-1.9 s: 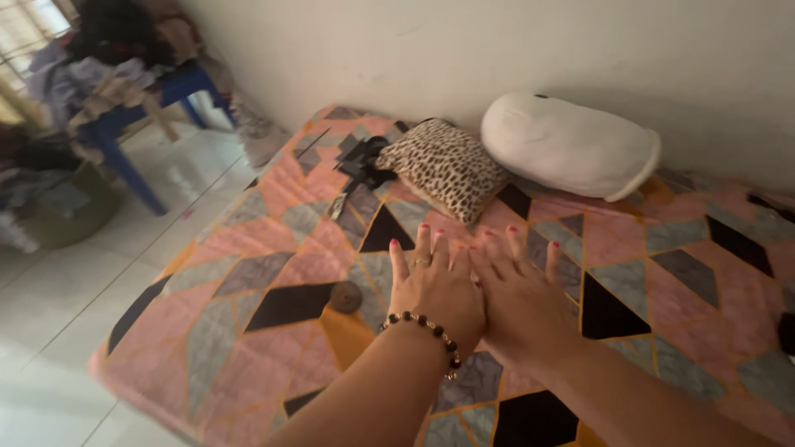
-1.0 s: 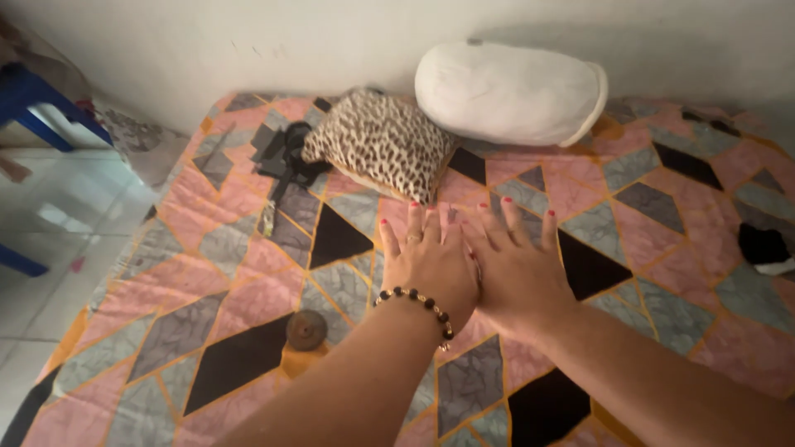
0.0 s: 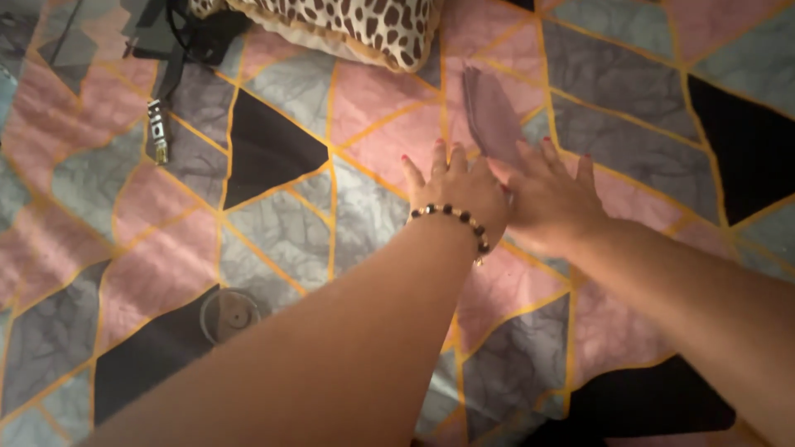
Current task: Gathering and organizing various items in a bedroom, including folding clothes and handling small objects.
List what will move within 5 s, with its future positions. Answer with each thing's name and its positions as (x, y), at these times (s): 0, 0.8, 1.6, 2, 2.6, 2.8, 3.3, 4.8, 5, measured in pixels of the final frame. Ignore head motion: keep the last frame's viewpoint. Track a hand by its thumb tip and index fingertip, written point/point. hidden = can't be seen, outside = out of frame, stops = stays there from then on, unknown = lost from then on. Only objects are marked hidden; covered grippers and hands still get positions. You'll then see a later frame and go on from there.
round dark lid with pink knob: (232, 318) (232, 318) (232, 318) (232, 318) (232, 318) (274, 315) (255, 268) hidden hidden
pink face mask: (493, 119) (504, 129) (453, 192) (441, 204) (440, 201) (436, 195) (416, 170) hidden hidden
left hand: (503, 196)/(473, 155) (460, 228)/(441, 186) (381, 273)/(378, 235) (358, 272)/(352, 235) (339, 295)/(297, 280) (336, 325)/(306, 288) (304, 266)/(304, 249) unknown
right hand: (487, 205)/(490, 156) (496, 228)/(504, 190) (460, 304)/(467, 249) (457, 319)/(457, 257) (475, 307)/(463, 248) (481, 301)/(466, 241) (462, 284)/(449, 226) unknown

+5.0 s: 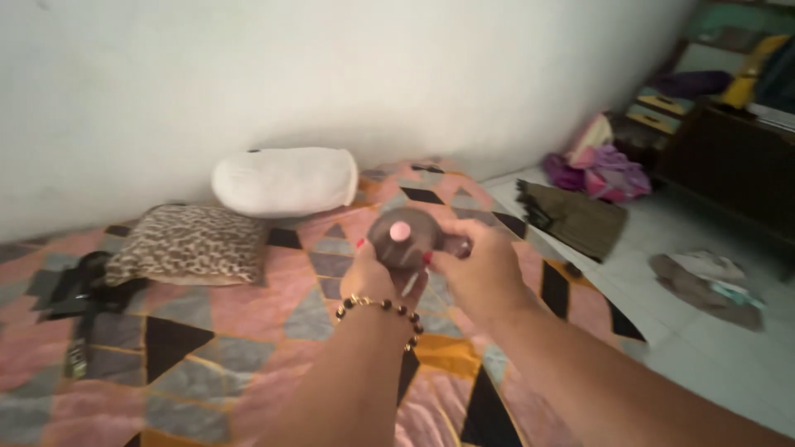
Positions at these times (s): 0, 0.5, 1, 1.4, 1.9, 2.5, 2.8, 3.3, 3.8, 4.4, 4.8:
round dark lid with pink knob: (404, 240) (579, 204) outside outside outside outside outside outside outside outside outside
pink face mask: (451, 245) (586, 217) (739, 179) outside outside outside outside outside outside outside (790, 23)
left hand: (365, 242)/(386, 238) (517, 201)/(538, 202) outside outside outside outside outside outside outside outside outside
right hand: (427, 258)/(442, 231) (592, 214)/(577, 200) outside outside outside outside outside outside outside outside outside

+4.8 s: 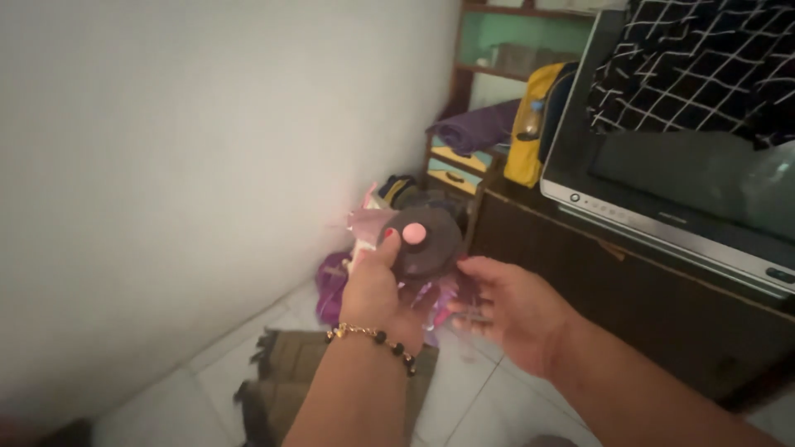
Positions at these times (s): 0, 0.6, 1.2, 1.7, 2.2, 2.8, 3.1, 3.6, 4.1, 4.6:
round dark lid with pink knob: (420, 241) (424, 166) (481, 138) (507, 136) (498, 153) (482, 169) (486, 172) (501, 181) (501, 199) (505, 193)
pink face mask: (375, 226) (440, 186) (509, 137) (533, 128) (518, 154) (509, 178) (507, 168) (497, 152) stops
left hand: (388, 230)/(398, 226) (406, 164)/(414, 172) (463, 137)/(470, 147) (492, 135)/(494, 146) (487, 153)/(488, 164) (473, 169)/(473, 182) (477, 173)/(479, 183) (496, 187)/(500, 194) (492, 222)/(487, 221) (499, 214)/(492, 215)
right hand: (467, 264)/(453, 271) (459, 186)/(442, 191) (518, 166)/(507, 160) (540, 156)/(531, 157) (534, 183)/(528, 184) (526, 208)/(535, 203) (514, 192)/(519, 193) (505, 181)/(506, 186) (506, 193)/(512, 198) (506, 194)/(509, 196)

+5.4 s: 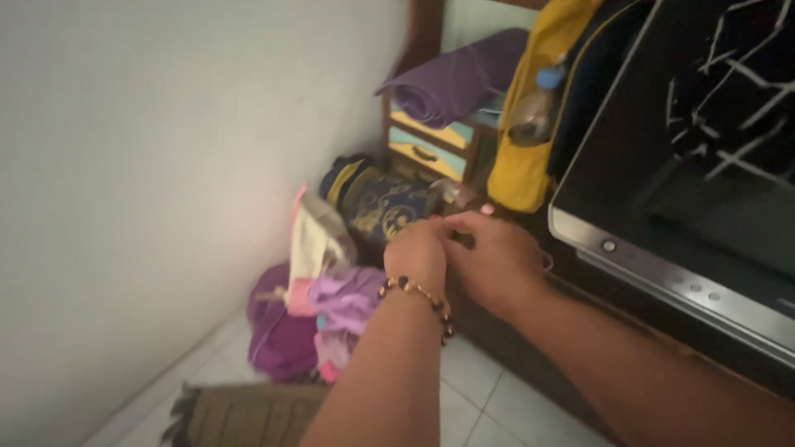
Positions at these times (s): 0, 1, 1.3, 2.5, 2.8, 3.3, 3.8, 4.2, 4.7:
left hand: (438, 235)/(446, 237) outside unknown
right hand: (438, 241)/(446, 224) outside unknown

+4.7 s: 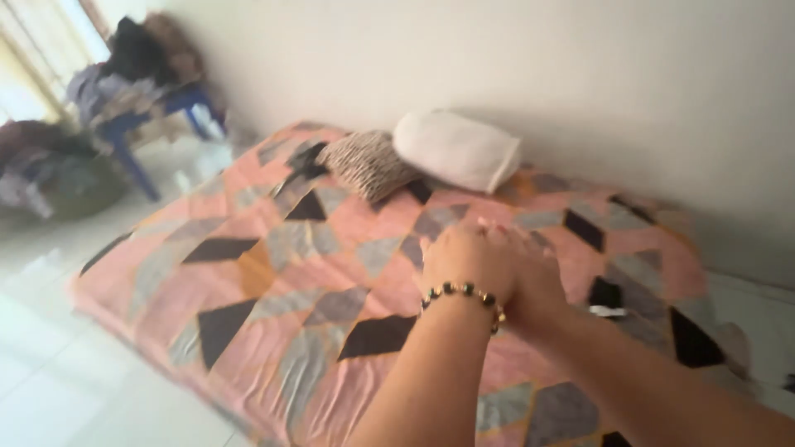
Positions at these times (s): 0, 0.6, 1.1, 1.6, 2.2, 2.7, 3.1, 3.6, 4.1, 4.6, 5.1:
left hand: (497, 230)/(490, 235) (314, 171)/(323, 187) (240, 132)/(248, 146) (160, 110)/(174, 126) (89, 93)/(101, 103) (44, 83)/(54, 94) (49, 85)/(62, 97) (66, 80)/(77, 89) (48, 66)/(61, 73) (64, 39)/(77, 47) (115, 48)/(122, 52)
right hand: (464, 289)/(477, 225) (313, 236)/(324, 182) (251, 181)/(257, 140) (179, 166)/(184, 125) (129, 157)/(131, 121) (86, 142)/(88, 107) (77, 134)/(86, 102) (87, 123)/(100, 114) (75, 112)/(86, 90) (82, 64)/(98, 55) (122, 51)/(137, 48)

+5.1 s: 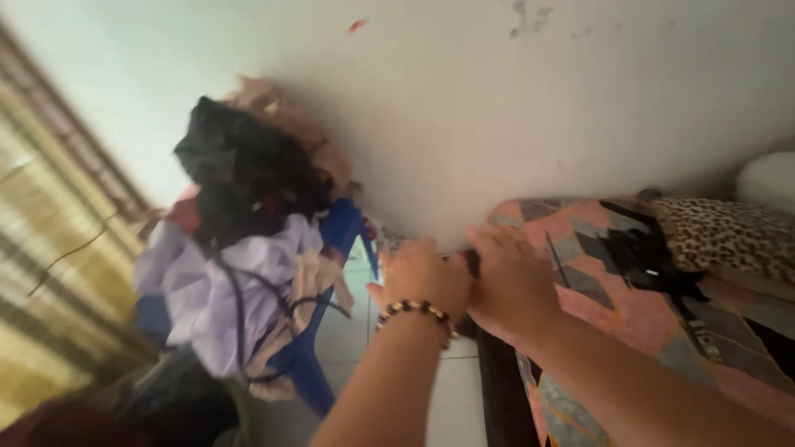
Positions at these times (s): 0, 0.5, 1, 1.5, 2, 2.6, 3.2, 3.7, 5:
left hand: (457, 258)/(433, 251) (477, 212)/(461, 208) (501, 182)/(488, 182) (532, 150)/(525, 150) (581, 155)/(565, 152) (611, 193)/(591, 187) (613, 226)/(594, 223) (611, 255)/(591, 252) (679, 278)/(664, 289)
right hand: (462, 257)/(473, 228) (479, 214)/(494, 211) (500, 188)/(516, 176) (533, 175)/(565, 153) (580, 169)/(611, 148) (608, 214)/(640, 193) (619, 240)/(637, 233) (639, 248)/(653, 242) (674, 258)/(676, 257)

